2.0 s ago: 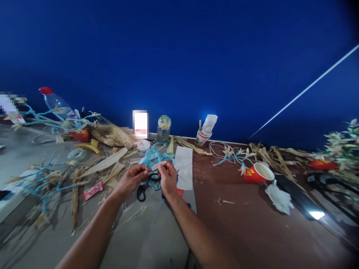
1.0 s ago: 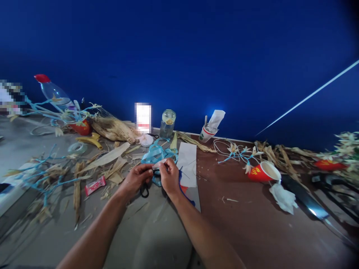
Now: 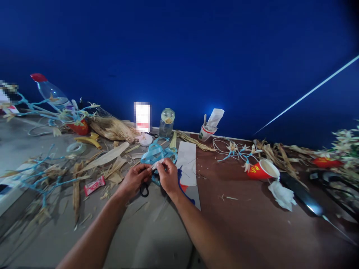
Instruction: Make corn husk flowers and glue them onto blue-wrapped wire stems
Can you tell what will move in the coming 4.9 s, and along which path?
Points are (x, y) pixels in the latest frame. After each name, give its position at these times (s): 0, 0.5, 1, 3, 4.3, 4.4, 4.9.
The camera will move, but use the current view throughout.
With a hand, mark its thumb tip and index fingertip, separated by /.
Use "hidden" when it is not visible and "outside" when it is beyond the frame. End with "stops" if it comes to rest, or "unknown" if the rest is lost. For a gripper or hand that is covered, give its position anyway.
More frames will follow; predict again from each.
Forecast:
small pale corn husk petal: (156, 164) (155, 160) (156, 161) (142, 156) (126, 151) (130, 151) (141, 156)
left hand: (153, 169)/(153, 170) (151, 166)/(151, 169) (153, 167)/(153, 171) (141, 162)/(142, 163) (131, 158)/(133, 158) (133, 158)/(134, 158) (142, 163)/(143, 162)
right hand: (159, 163)/(159, 168) (155, 164)/(155, 167) (157, 164)/(156, 168) (197, 165)/(197, 166) (145, 170)/(148, 172) (149, 166)/(152, 170) (151, 162)/(152, 166)

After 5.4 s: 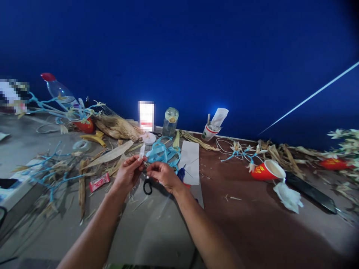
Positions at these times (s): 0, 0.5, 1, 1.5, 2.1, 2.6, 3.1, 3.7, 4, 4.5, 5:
small pale corn husk petal: (142, 152) (142, 151) (147, 158) (147, 158) (150, 156) (152, 158) (148, 154) (143, 152) stops
thin corn husk strip: (146, 165) (146, 166) (152, 170) (152, 168) (149, 169) (155, 167) (156, 165) (148, 165) stops
left hand: (143, 159)/(144, 159) (143, 159)/(144, 159) (147, 165)/(146, 167) (147, 166)/(147, 167) (150, 163)/(148, 164) (152, 166)/(150, 166) (150, 163)/(147, 162) (147, 160)/(144, 159) stops
right hand: (146, 172)/(149, 170) (147, 172)/(148, 171) (152, 168)/(154, 167) (153, 163)/(153, 162) (153, 164)/(153, 166) (159, 161)/(159, 162) (160, 159)/(160, 162) (152, 170)/(151, 173) (154, 171)/(151, 173) (148, 168)/(149, 165) (149, 166)/(151, 165)

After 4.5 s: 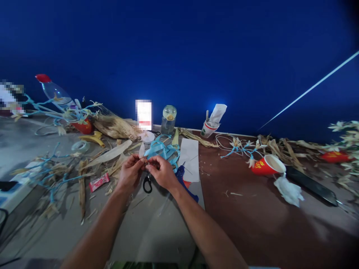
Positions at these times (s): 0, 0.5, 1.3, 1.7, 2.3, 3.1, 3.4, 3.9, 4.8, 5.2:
left hand: (146, 159)/(143, 158) (146, 159)/(142, 158) (138, 158)/(139, 159) (143, 166)/(144, 168) (146, 164)/(146, 160) (145, 162)/(143, 163) (146, 162)/(145, 165) (149, 164)/(148, 167) (147, 162)/(145, 171) (142, 161)/(144, 161)
right hand: (147, 166)/(148, 164) (147, 165)/(150, 164) (152, 162)/(152, 165) (153, 162)/(152, 165) (150, 165)/(149, 167) (146, 168)/(146, 169) (150, 166)/(149, 169) (155, 160)/(153, 164) stops

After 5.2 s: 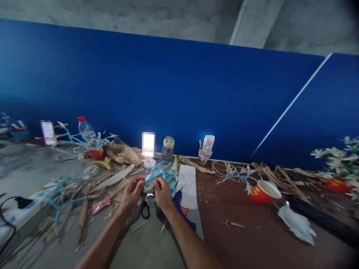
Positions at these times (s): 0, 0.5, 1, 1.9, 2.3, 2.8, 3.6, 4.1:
black-handled scissors: (148, 202) (148, 202) (148, 202) (148, 202) (148, 202) (148, 192) (149, 191) (150, 187)
thin corn husk strip: (149, 182) (150, 184) (147, 181) (147, 181) (138, 179) (129, 176) (140, 181) (141, 180)
left hand: (144, 181)/(146, 182) (147, 182)/(148, 187) (142, 178)/(145, 182) (141, 177)/(139, 178) (138, 177)/(137, 177) (127, 173)/(126, 174) (138, 181)/(136, 180) (135, 177)/(134, 176)
right hand: (155, 181)/(153, 186) (153, 182)/(151, 187) (153, 182)/(151, 187) (155, 180)/(153, 184) (157, 195)/(154, 194) (159, 187)/(155, 186) (149, 185)/(148, 183) (149, 190)/(146, 179)

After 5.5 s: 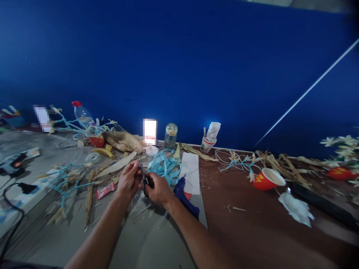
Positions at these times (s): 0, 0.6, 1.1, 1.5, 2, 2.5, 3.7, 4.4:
black-handled scissors: (145, 179) (145, 179) (156, 168) (158, 170) (160, 176) stops
thin corn husk strip: (140, 167) (140, 167) (144, 168) (145, 167) (152, 170) (156, 169) (153, 170) (152, 170)
left hand: (139, 164)/(138, 163) (140, 164)/(138, 164) (141, 165)/(140, 164) (148, 167)/(144, 161) (158, 174)/(153, 165) (156, 173)/(156, 174) (155, 170)/(151, 180) (151, 169)/(151, 182)
right hand: (142, 186)/(142, 176) (142, 185)/(142, 179) (152, 175)/(158, 167) (157, 178)/(162, 172) (155, 170)/(152, 172) (159, 165)/(158, 169) (155, 168)/(153, 172) (154, 167)/(153, 173)

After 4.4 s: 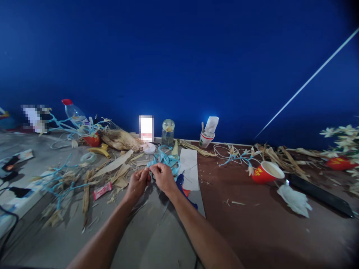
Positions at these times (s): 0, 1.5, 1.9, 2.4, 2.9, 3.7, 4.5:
left hand: (148, 168)/(148, 181) (153, 169)/(152, 177) (153, 172)/(153, 175) (150, 169)/(150, 174) (141, 172)/(136, 178) (142, 168)/(141, 171) (150, 174)/(152, 170)

